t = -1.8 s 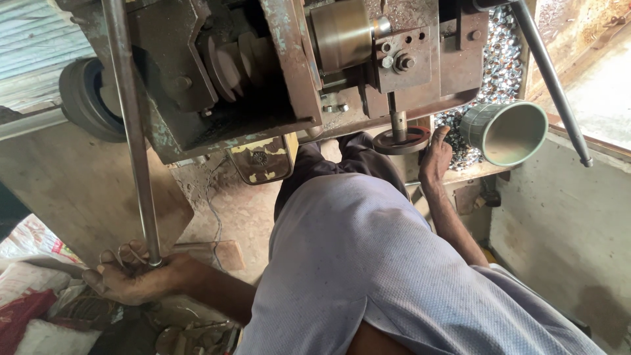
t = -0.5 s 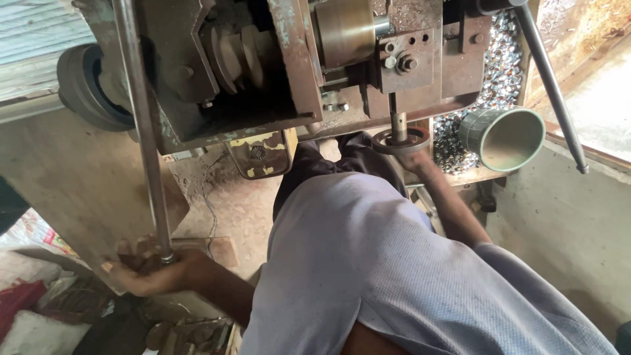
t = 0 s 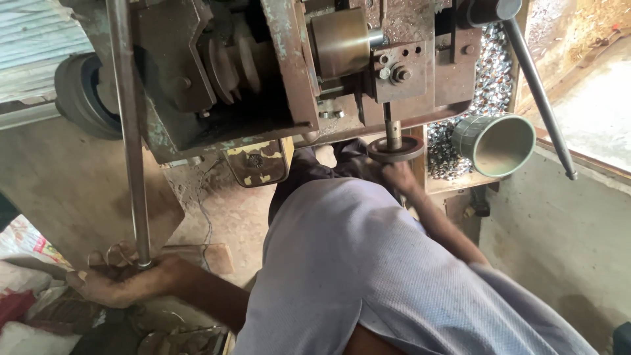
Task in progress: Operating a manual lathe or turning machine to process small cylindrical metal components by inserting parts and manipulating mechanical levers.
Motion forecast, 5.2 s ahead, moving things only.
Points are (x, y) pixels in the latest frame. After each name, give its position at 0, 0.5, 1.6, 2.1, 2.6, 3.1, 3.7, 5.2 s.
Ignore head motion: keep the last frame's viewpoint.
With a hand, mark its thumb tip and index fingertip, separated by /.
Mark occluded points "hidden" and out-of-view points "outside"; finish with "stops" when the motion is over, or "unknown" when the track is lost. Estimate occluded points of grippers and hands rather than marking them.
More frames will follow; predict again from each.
left hand: (120, 248)/(84, 283) (122, 243)/(90, 274) (146, 248)/(103, 274) (130, 242)/(88, 274) (121, 245)/(85, 275) (120, 248)/(91, 268) (136, 246)/(94, 276) (128, 244)/(87, 269)
right hand: (382, 154)/(378, 150) (447, 137)/(412, 148) (392, 155)/(381, 155) (404, 165)/(396, 159) (430, 142)/(404, 149) (444, 135)/(411, 143) (416, 162)/(404, 160) (443, 137)/(410, 143)

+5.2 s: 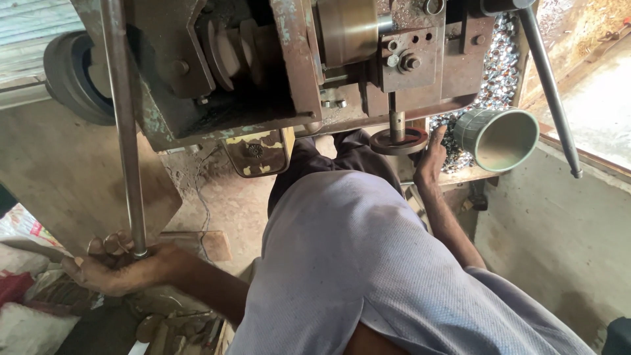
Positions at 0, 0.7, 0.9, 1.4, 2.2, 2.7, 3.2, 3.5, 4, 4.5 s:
left hand: (123, 233)/(80, 259) (122, 233)/(84, 264) (132, 234)/(86, 261) (113, 240)/(80, 269) (120, 238)/(83, 272) (121, 238)/(85, 260) (133, 237)/(86, 264) (144, 238)/(99, 273) (125, 235)/(78, 273) (125, 238)/(82, 276)
right hand: (447, 130)/(413, 136) (384, 150)/(379, 148) (421, 159)/(406, 158) (378, 152)/(373, 146) (446, 131)/(414, 134) (443, 134)/(413, 139) (416, 160)/(405, 158) (395, 145)/(386, 145) (416, 144)/(411, 134) (445, 132)/(415, 136)

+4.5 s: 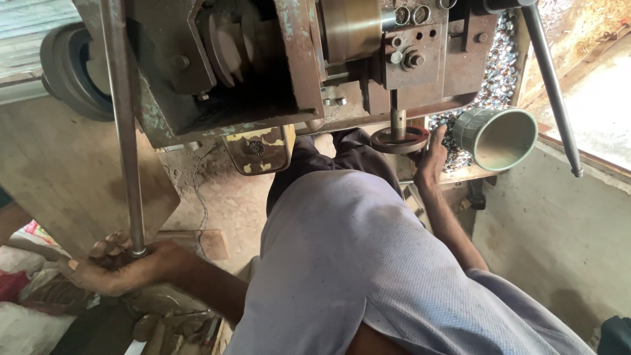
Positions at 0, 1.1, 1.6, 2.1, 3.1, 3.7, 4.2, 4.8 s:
left hand: (123, 233)/(78, 271) (125, 230)/(79, 269) (127, 231)/(70, 273) (127, 234)/(76, 272) (128, 232)/(81, 268) (141, 232)/(89, 263) (125, 235)/(80, 268) (124, 236)/(85, 268)
right hand: (447, 130)/(416, 133) (402, 161)/(390, 170) (371, 155)/(372, 158) (388, 157)/(381, 157) (390, 142)/(390, 148) (390, 141)/(383, 134) (386, 144)/(386, 137) (451, 125)/(418, 133)

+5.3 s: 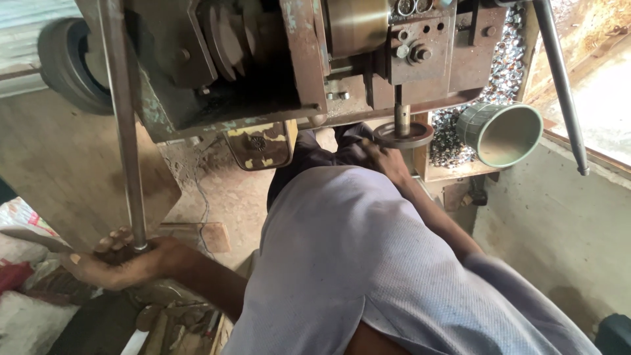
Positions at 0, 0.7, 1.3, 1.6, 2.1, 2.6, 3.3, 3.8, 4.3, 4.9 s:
long steel collet lever: (125, 120) (129, 124) (123, 122) (124, 122) (119, 119) (135, 140) (175, 186) (269, 105) hidden hidden
round metal handwheel: (403, 134) (402, 131) (402, 134) (402, 137) (401, 135) (403, 133) (395, 106) (395, 63) (385, 16) (397, 49)
left hand: (122, 228)/(81, 260) (132, 233)/(92, 263) (124, 231)/(76, 262) (131, 232)/(81, 265) (127, 236)/(76, 264) (122, 239)/(78, 260) (191, 214)/(167, 208) (290, 117)/(265, 98) (282, 60)/(280, 55) (274, 111)/(276, 109)
right hand: (375, 142)/(374, 144) (393, 134)/(387, 135) (377, 152)/(376, 152) (449, 128)/(417, 130) (451, 125)/(415, 129) (422, 140)/(412, 138) (398, 116)/(395, 115) (403, 85)/(394, 81) (394, 33)/(388, 31) (414, 64)/(411, 69)

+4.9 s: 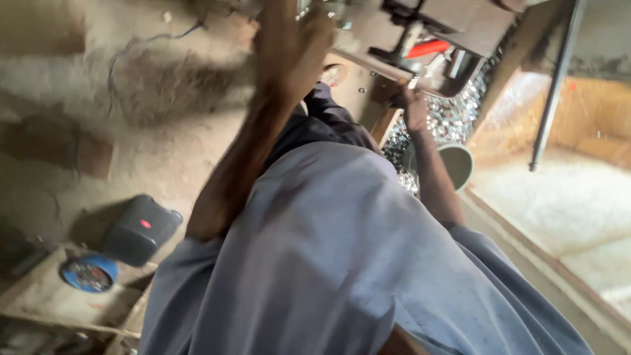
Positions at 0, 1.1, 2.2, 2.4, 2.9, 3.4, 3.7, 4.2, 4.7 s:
round metal handwheel: (396, 61) (358, 118) (357, 132) (363, 126) (365, 123) (366, 120) (362, 123) (365, 123) (363, 128)
left hand: (289, 11)/(293, 10) outside outside outside outside outside outside outside outside
right hand: (406, 81)/(398, 87) (342, 120)/(343, 109) (327, 131)/(322, 121) (329, 127)/(322, 133) (341, 127)/(342, 115) (405, 128)/(375, 131) (409, 132)/(376, 131) (416, 125)/(377, 123) (345, 121)/(342, 128)

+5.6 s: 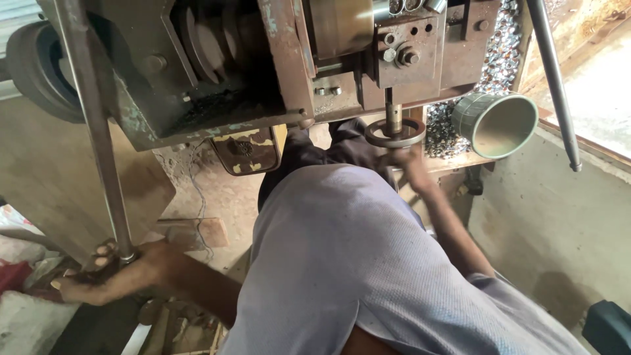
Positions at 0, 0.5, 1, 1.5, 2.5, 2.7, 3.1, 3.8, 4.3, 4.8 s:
long steel collet lever: (98, 128) (100, 128) (104, 130) (108, 134) (102, 130) (101, 128) (99, 129) (103, 136) (108, 136) (100, 133)
left hand: (117, 225)/(60, 285) (104, 241)/(61, 285) (110, 249)/(68, 283) (113, 248)/(72, 284) (103, 250)/(62, 286) (101, 250)/(60, 285) (105, 251)/(63, 279) (107, 251)/(65, 287) (122, 246)/(76, 287) (105, 250)/(66, 288)
right hand: (395, 149)/(387, 142) (433, 130)/(405, 136) (449, 118)/(411, 121) (396, 134)/(392, 133) (394, 136)/(393, 129) (386, 147)/(384, 152) (447, 121)/(413, 129) (378, 138)/(376, 134) (389, 134)/(387, 136) (409, 136)/(401, 124)

